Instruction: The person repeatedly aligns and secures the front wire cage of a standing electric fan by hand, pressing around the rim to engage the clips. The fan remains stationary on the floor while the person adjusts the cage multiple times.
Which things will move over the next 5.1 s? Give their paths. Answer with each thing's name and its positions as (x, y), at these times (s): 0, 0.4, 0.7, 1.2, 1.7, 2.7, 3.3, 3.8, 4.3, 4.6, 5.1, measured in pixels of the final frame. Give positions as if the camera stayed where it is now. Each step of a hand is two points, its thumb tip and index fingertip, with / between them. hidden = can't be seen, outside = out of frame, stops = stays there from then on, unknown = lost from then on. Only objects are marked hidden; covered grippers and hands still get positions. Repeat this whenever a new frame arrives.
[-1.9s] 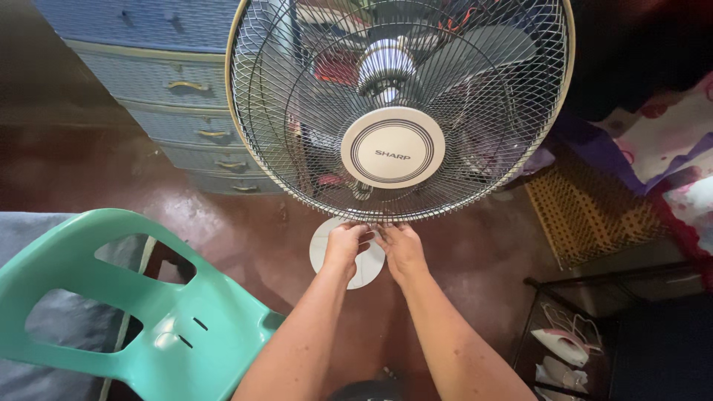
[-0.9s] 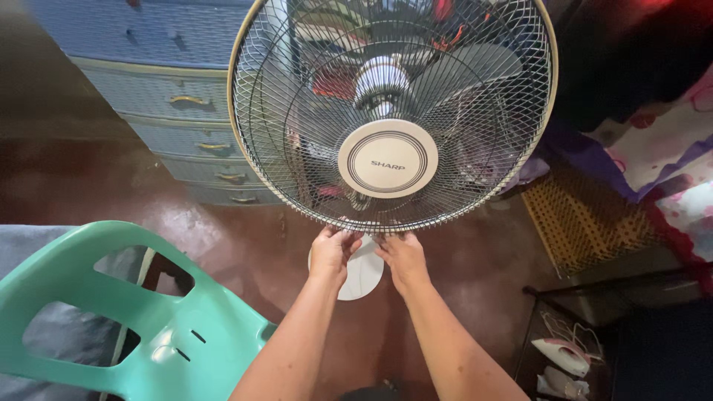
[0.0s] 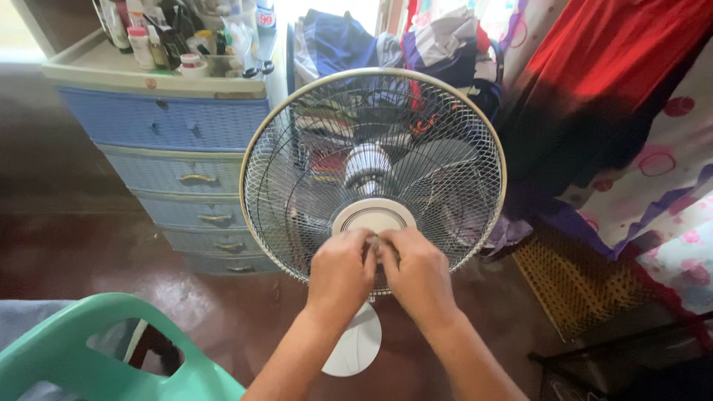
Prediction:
left hand: (373, 246)/(371, 236) (383, 169)/(384, 161) (382, 101)/(385, 89) (384, 76)/(397, 69) (379, 70)/(393, 64) (384, 63)/(389, 66) (391, 66)/(394, 67) (377, 69)/(382, 71) (349, 64)/(361, 64) stops
right hand: (382, 246)/(382, 237) (397, 162)/(400, 154) (414, 96)/(422, 70) (416, 72)/(409, 61) (410, 73)/(407, 64) (417, 75)/(409, 65) (406, 73)/(408, 66) (407, 71)/(402, 61) (392, 71)/(389, 59) (376, 71)/(370, 64) (383, 71)/(385, 65)

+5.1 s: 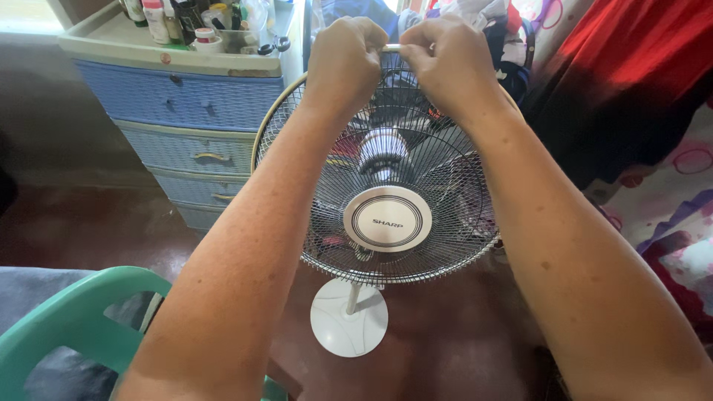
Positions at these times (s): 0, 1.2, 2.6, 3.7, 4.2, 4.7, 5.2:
left hand: (370, 45)/(382, 39) (387, 43)/(396, 38) (399, 43)/(408, 43) (406, 43)/(417, 43) (398, 40)/(407, 39) (391, 45)/(401, 44) (377, 41)/(386, 40)
right hand: (404, 48)/(407, 41) (417, 47)/(419, 40) (414, 52)/(416, 43) (426, 58)/(425, 46) (436, 58)/(428, 50) (434, 56)/(430, 47) (412, 50)/(407, 43)

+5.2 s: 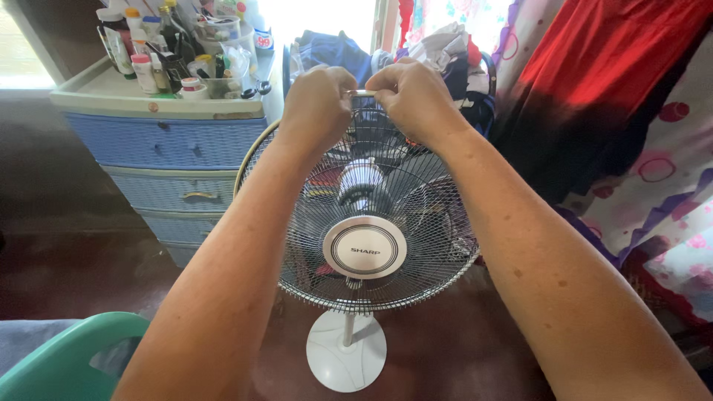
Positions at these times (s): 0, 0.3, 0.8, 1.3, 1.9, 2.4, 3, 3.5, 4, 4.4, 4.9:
left hand: (344, 88)/(352, 86) (357, 93)/(364, 85) (361, 86)/(364, 88) (370, 85)/(378, 85) (360, 84)/(363, 81) (309, 99)/(318, 90) (297, 106)/(309, 99) (279, 120)/(291, 110) (262, 132)/(275, 120) (251, 147)/(265, 137) (241, 161)/(253, 147)
right hand: (376, 93)/(371, 88) (377, 92)/(371, 83) (389, 93)/(393, 90) (390, 94)/(389, 86) (395, 90)/(392, 85) (332, 95)/(326, 85) (315, 103)/(316, 97) (296, 115)/(296, 109) (280, 124)/(287, 115) (285, 119)/(290, 117) (271, 129)/(277, 122)

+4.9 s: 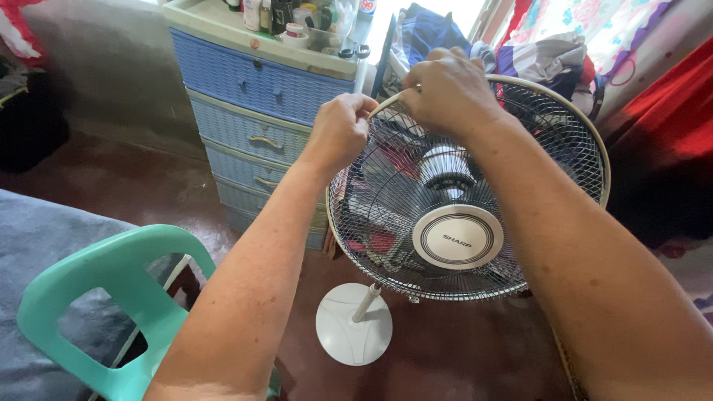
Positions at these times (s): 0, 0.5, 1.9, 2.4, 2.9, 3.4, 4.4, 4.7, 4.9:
front wire fan cage: (461, 195) (458, 194) (471, 184) (473, 186) (470, 193) (475, 191) (467, 195) stops
left hand: (361, 117)/(376, 108) (342, 141)/(354, 132) (338, 174)/(341, 161) (338, 192)/(339, 180) (335, 195)/(336, 182) (334, 200)/(334, 187) (338, 218)/(335, 206) (342, 232)/(339, 220) (341, 236)/(340, 225)
right hand: (403, 95)/(408, 90) (391, 104)/(390, 104) (349, 156)/(352, 152) (338, 163)/(343, 161) (324, 248)/(315, 250) (345, 240)/(335, 231) (359, 266)/(357, 256) (365, 270)/(364, 260) (364, 273)/(361, 263)

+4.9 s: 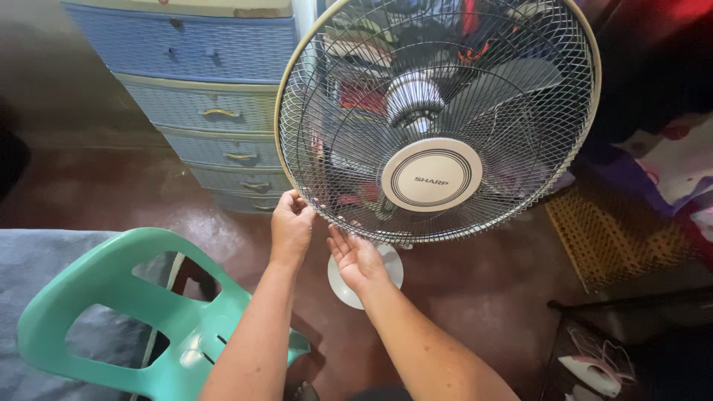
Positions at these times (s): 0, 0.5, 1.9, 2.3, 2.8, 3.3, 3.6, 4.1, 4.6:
front wire fan cage: (436, 126) (424, 127) (401, 127) (399, 126) (391, 122) (397, 116) (398, 119) (392, 115) (391, 121)
left hand: (314, 204)/(310, 192) (325, 218)/(321, 207) (354, 239)/(348, 226) (360, 241)/(360, 227) (375, 245)/(376, 231) (469, 257)/(469, 255) (558, 230)/(548, 220) (566, 195)/(553, 186) (569, 193)/(561, 183)
right hand: (352, 233)/(347, 224) (363, 238)/(357, 227) (403, 247)/(405, 231) (404, 249)/(405, 235) (427, 241)/(429, 229) (478, 223)/(475, 212) (514, 222)/(511, 204) (512, 206)/(506, 199) (521, 201)/(513, 192)

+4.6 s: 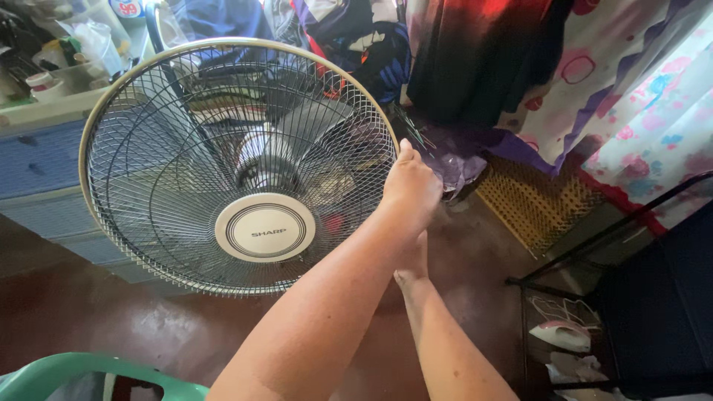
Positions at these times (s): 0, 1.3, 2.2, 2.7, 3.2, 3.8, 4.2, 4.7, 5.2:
front wire fan cage: (247, 176) (252, 177) (259, 183) (260, 186) (257, 185) (258, 182) (254, 178) stops
left hand: (425, 196)/(419, 188) (431, 176)/(422, 176) (423, 145)/(417, 139) (416, 156)/(415, 145) (415, 151)/(414, 144) (419, 151)/(415, 144) (415, 154)/(414, 145) (414, 157)/(414, 147) (406, 129)/(397, 113)
right hand: (395, 213)/(390, 205) (400, 190)/(400, 180) (413, 162)/(410, 158) (408, 152)/(409, 158) (406, 151)/(408, 156) (409, 157)/(413, 158) (404, 160)/(408, 158) (409, 166)/(408, 159) (412, 146)/(409, 130)

